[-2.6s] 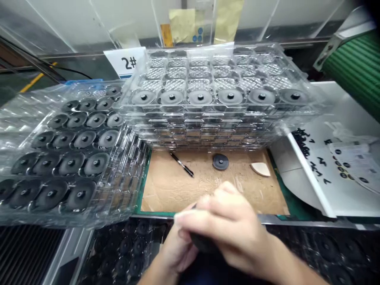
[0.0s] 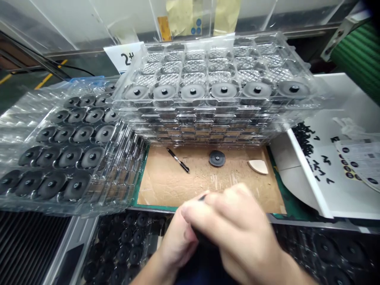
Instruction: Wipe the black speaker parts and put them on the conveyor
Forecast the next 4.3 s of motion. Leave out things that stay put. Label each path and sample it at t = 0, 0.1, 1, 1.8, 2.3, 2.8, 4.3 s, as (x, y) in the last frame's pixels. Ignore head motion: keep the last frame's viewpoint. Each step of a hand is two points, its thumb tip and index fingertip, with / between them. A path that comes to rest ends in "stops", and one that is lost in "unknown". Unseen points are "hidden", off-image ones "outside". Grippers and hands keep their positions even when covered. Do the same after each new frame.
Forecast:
black speaker disc: (203, 234) (200, 231) (176, 213) (186, 209) (210, 208) (202, 195) (184, 235)
cream wedge sponge: hidden hidden (170, 196) (222, 195) (236, 212) (229, 188) hidden
right hand: (209, 210)/(190, 210) (204, 207)/(186, 209) (172, 210)/(160, 204) (221, 195)/(212, 189) (254, 217)/(242, 203) (235, 191)/(226, 186) (185, 212)/(167, 214)

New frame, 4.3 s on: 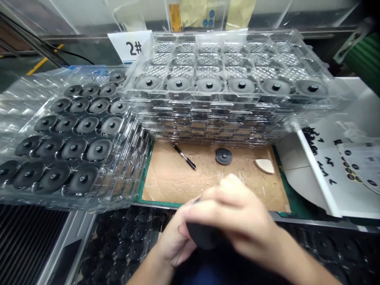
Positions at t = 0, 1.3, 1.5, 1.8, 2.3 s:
black speaker disc: (205, 231) (207, 217) (220, 230) (240, 228) (273, 221)
left hand: (201, 214)/(208, 193) (220, 248)/(189, 180) (235, 266)/(209, 178) (255, 265)/(220, 177) (276, 244)/(269, 184)
right hand: (213, 208)/(192, 210) (221, 223)/(221, 221) (230, 240)/(231, 234) (254, 243)/(260, 234) (288, 237)/(285, 230)

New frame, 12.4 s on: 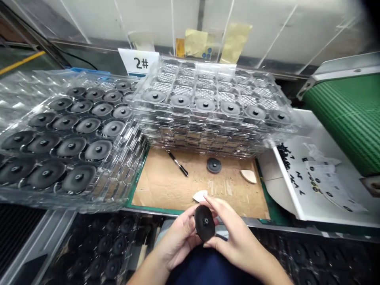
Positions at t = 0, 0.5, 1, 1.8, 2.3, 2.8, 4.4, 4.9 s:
black speaker disc: (205, 222) (161, 213) (161, 207) (219, 199) (242, 224) hidden (254, 230) (305, 220)
cream wedge sponge: (200, 196) (199, 199) (194, 193) (211, 215) (238, 211) hidden (216, 190) (216, 190)
left hand: (198, 221)/(210, 206) (150, 221)/(162, 198) (153, 214)/(163, 194) (220, 221)/(217, 194) (245, 225)/(240, 205) unknown
right hand: (205, 241)/(205, 197) (200, 197)/(198, 190) (186, 199)/(182, 190) (230, 217)/(218, 208) (247, 212)/(228, 213) (230, 209)/(211, 209) (249, 254)/(252, 208) (297, 214)/(311, 215)

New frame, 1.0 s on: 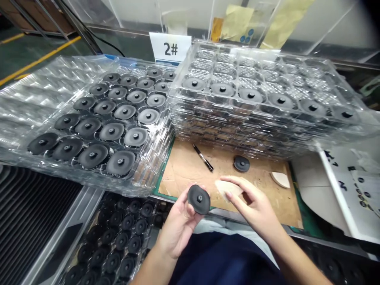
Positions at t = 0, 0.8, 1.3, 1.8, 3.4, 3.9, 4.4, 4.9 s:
black speaker disc: (199, 199) (270, 201) (306, 234) hidden (302, 239) (349, 235) (368, 254) hidden
cream wedge sponge: (228, 189) (261, 217) (292, 217) hidden (243, 189) stops
left hand: (195, 206)/(197, 187) (282, 227)/(263, 195) (318, 237)/(294, 211) unknown
right hand: (223, 195)/(218, 185) (294, 224)/(279, 213) (320, 223)/(292, 220) (301, 216)/(270, 212) (296, 264)/(298, 214) (340, 227)/(356, 230) (352, 243)/outside (251, 175)/(257, 160)

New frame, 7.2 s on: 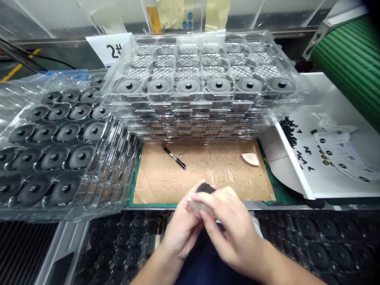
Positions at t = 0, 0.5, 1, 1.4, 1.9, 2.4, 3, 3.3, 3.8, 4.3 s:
black speaker disc: (205, 192) (199, 209) (205, 229) (208, 203) (210, 211) (207, 213) (199, 218) (201, 224) (210, 231) (215, 233)
cream wedge sponge: (201, 207) (219, 208) (216, 203) (214, 200) (212, 195) (228, 191) (245, 186) (206, 205) (248, 198) (238, 201)
left hand: (200, 205)/(201, 182) (193, 224)/(196, 190) (206, 219)/(213, 194) (198, 207)/(209, 185) (213, 208)/(210, 182) (199, 218)/(209, 191) (184, 228)/(202, 194) (191, 231)/(208, 204) (191, 250)/(211, 200) (198, 253)/(217, 201)
right hand: (211, 205)/(197, 194) (220, 212)/(205, 205) (209, 208)/(190, 210) (221, 197)/(215, 194) (220, 204)/(204, 199) (222, 196)/(204, 196) (239, 191)/(232, 176) (209, 208)/(191, 211) (248, 199)/(241, 186) (238, 202)/(231, 191)

